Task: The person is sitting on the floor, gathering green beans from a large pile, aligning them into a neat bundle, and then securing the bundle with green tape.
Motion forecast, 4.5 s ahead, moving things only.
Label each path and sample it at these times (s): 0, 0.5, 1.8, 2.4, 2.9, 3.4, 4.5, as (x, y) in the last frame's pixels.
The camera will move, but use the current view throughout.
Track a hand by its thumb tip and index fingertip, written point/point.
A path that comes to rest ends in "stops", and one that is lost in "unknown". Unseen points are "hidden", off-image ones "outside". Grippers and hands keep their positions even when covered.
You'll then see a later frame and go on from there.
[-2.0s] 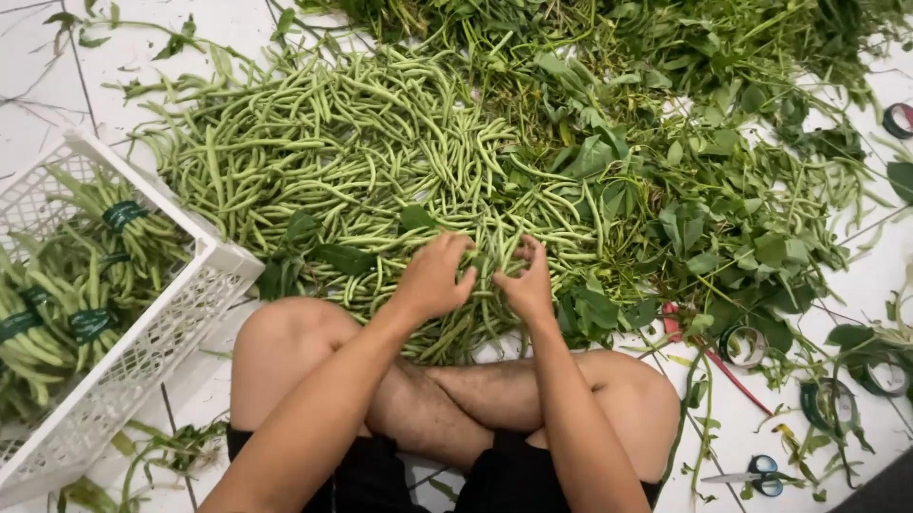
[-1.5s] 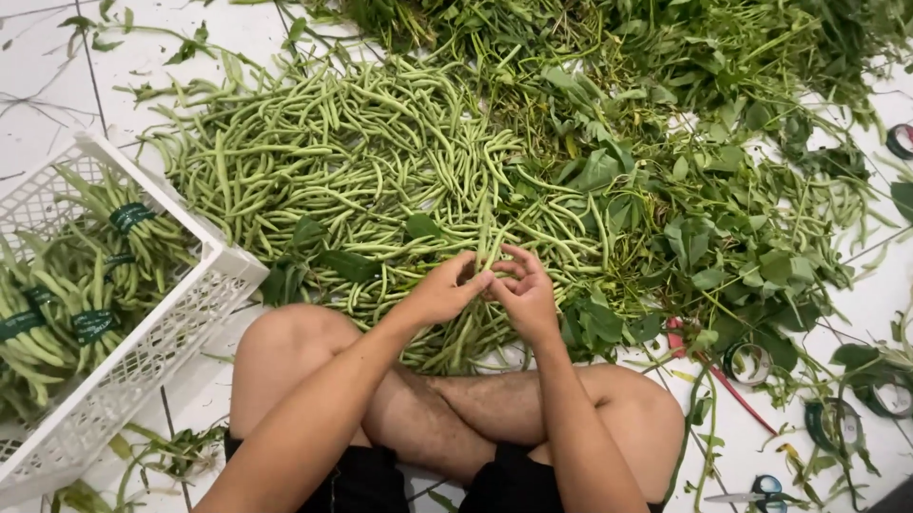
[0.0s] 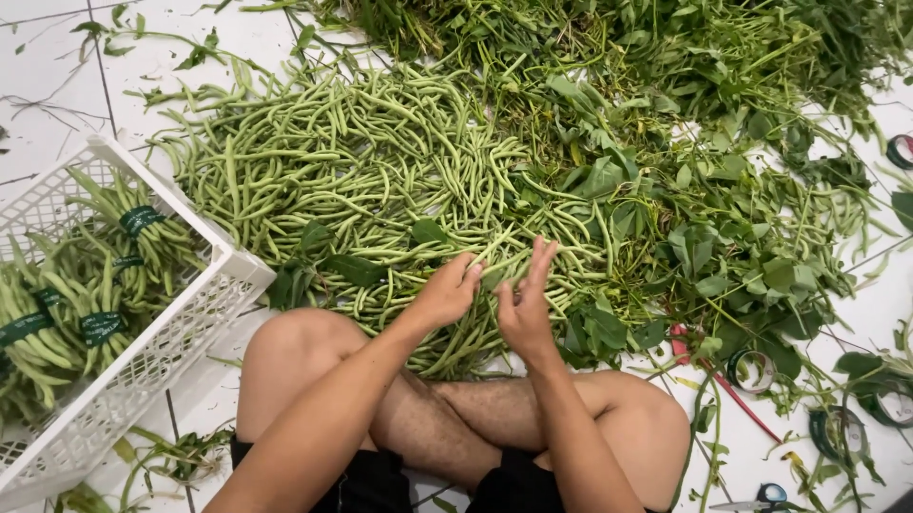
bunch of green beans: (485, 262) (484, 263) (492, 286) (494, 281) (491, 283) (487, 278) (502, 281)
left hand: (477, 268)/(484, 272) (478, 278)/(482, 283) (489, 299)/(480, 279) (491, 298)/(480, 288) (484, 294)/(478, 290) (487, 280)/(491, 288) (501, 291)/(496, 287)
right hand: (510, 283)/(553, 237) (476, 299)/(515, 248) unknown

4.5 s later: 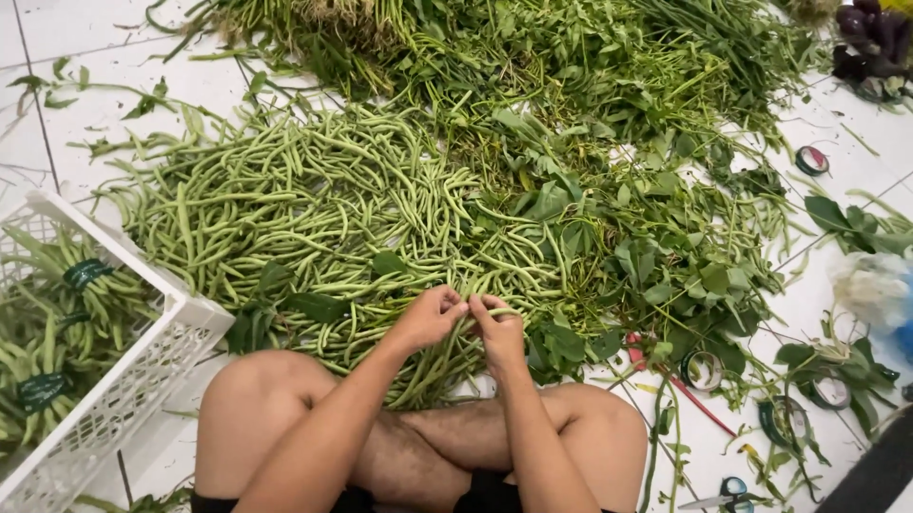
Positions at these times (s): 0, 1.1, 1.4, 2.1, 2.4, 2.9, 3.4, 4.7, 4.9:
bunch of green beans: (466, 299) (435, 277) (430, 273) (434, 269) (460, 298) (459, 292) (446, 285) stops
left hand: (467, 309)/(462, 305) (441, 282)/(441, 276) (432, 276)/(439, 279) (450, 272)/(447, 278) (478, 312)/(474, 309) (469, 298)/(474, 296) (468, 284)/(460, 298) (465, 299)/(451, 305) (458, 284)/(453, 306)
right hand: (474, 298)/(473, 301) (465, 341)/(476, 303) (454, 356)/(478, 312) (490, 290)/(488, 294) (484, 295)/(486, 299) (486, 299)/(495, 279) (470, 304)/(466, 293) (464, 311)/(463, 300) (461, 315)/(461, 315)

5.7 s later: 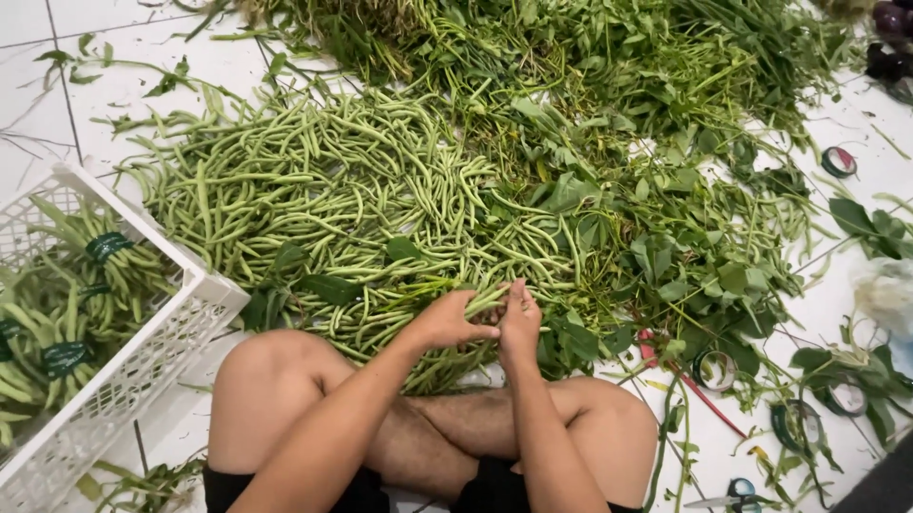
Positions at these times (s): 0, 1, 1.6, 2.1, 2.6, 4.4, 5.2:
bunch of green beans: (485, 302) (470, 281) (472, 292) (478, 296) (484, 292) (462, 270) (411, 261)
left hand: (494, 328)/(478, 298) (476, 291)/(465, 289) (482, 306)/(462, 284) (489, 307)/(468, 287) (492, 305)/(472, 282) (478, 278)/(468, 280) (427, 243)/(425, 264)
right hand: (522, 280)/(502, 286) (503, 280)/(484, 275) (529, 279)/(549, 262) unknown

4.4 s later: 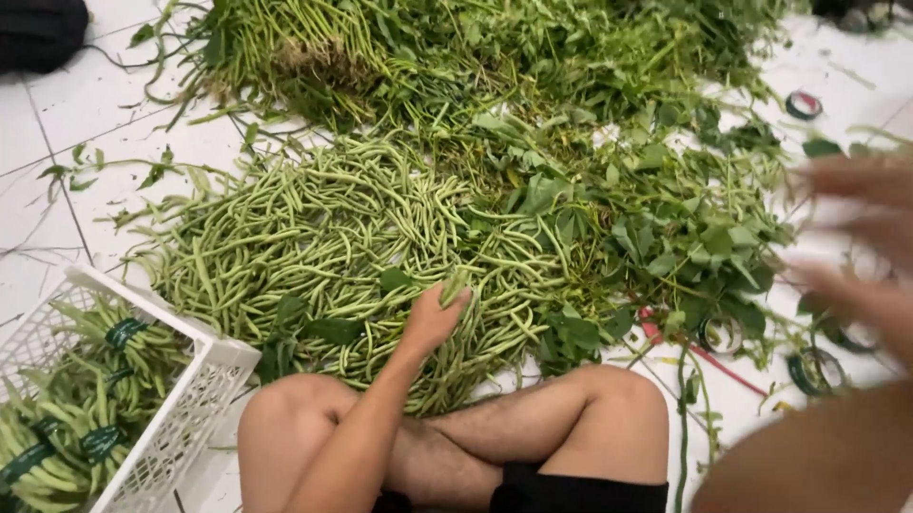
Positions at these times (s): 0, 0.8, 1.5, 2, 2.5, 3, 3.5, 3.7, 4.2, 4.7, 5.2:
bunch of green beans: (452, 291) (407, 291) (448, 320) (461, 321) (414, 312) (467, 357) (472, 367) (477, 368) (433, 319) (427, 316) (450, 317)
left hand: (467, 295)/(461, 299) (417, 272)/(421, 292) (459, 315)/(461, 316) (474, 339)/(470, 338) (437, 327)/(432, 325) (474, 383)/(455, 378) (470, 401)/(452, 385) (468, 402)/(453, 391) (452, 326)/(432, 310) (448, 315)/(440, 318) (468, 321)/(458, 318)
right hand: (795, 265)/(820, 161) (478, 351)/(484, 334) (502, 291)/(475, 294) (486, 298)/(475, 289) (452, 350)/(503, 320) (482, 332)/(492, 322) (468, 335)/(483, 321) (473, 328)/(481, 316) (497, 309)/(493, 305) (444, 337)/(448, 334) (462, 335)/(452, 338)

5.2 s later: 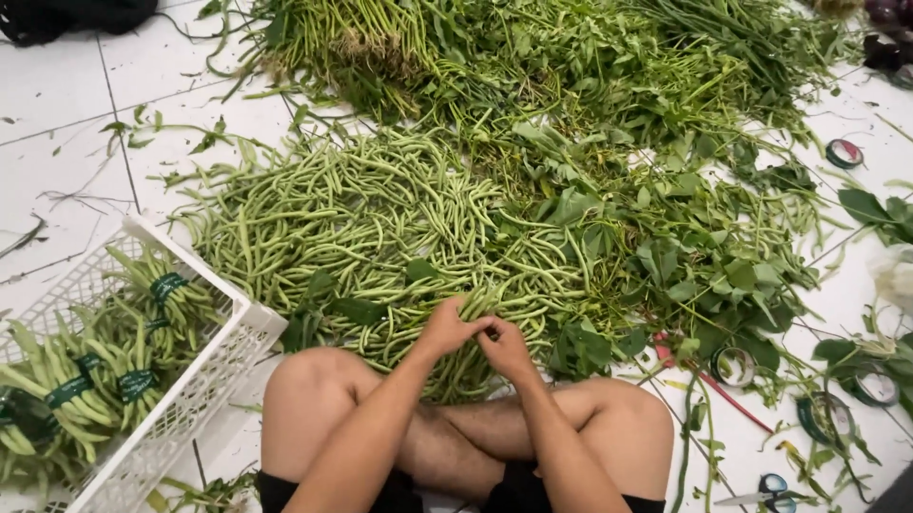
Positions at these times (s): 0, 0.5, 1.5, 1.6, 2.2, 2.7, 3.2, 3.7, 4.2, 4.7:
bunch of green beans: (474, 308) (451, 293) (465, 315) (465, 314) (470, 308) (474, 314) (487, 314) (493, 310) (441, 274) (445, 277)
left hand: (492, 314)/(481, 310) (465, 297)/(460, 296) (483, 307)/(481, 315) (483, 314)/(480, 314) (490, 303)/(480, 313) (497, 330)/(490, 323) (500, 335)/(502, 327) (519, 333)/(506, 316) (466, 269)/(470, 292) (466, 280)/(465, 299)
right hand: (483, 326)/(472, 329) (469, 332)/(477, 326) (484, 308)/(490, 308) (488, 304)/(491, 304) (484, 308)/(483, 310) (483, 307)/(488, 301) (465, 358)/(460, 336) (469, 343)/(470, 334) (502, 292)/(510, 284) (502, 324)/(542, 301)

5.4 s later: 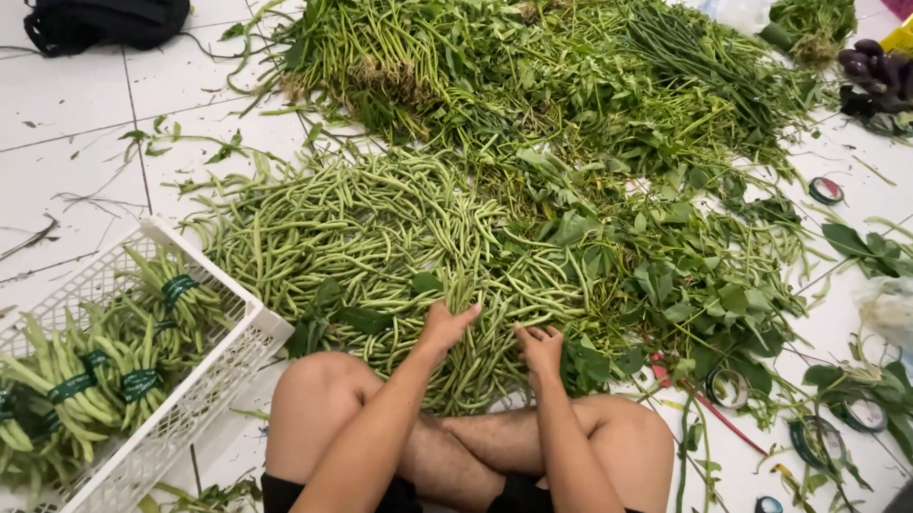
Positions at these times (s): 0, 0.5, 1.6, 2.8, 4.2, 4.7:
bunch of green beans: (459, 299) (478, 332) (490, 350) (440, 304) (465, 303) (472, 307)
left hand: (472, 304)/(461, 314) (482, 342)/(472, 340) (473, 368)/(473, 360) (478, 336)/(467, 330) (491, 294)/(458, 300) (494, 311)/(487, 325)
right hand: (517, 326)/(550, 331) (496, 335)/(502, 332) (492, 356)/(494, 339) (486, 348)/(491, 339) (558, 320)/(530, 336) (528, 322)/(501, 333)

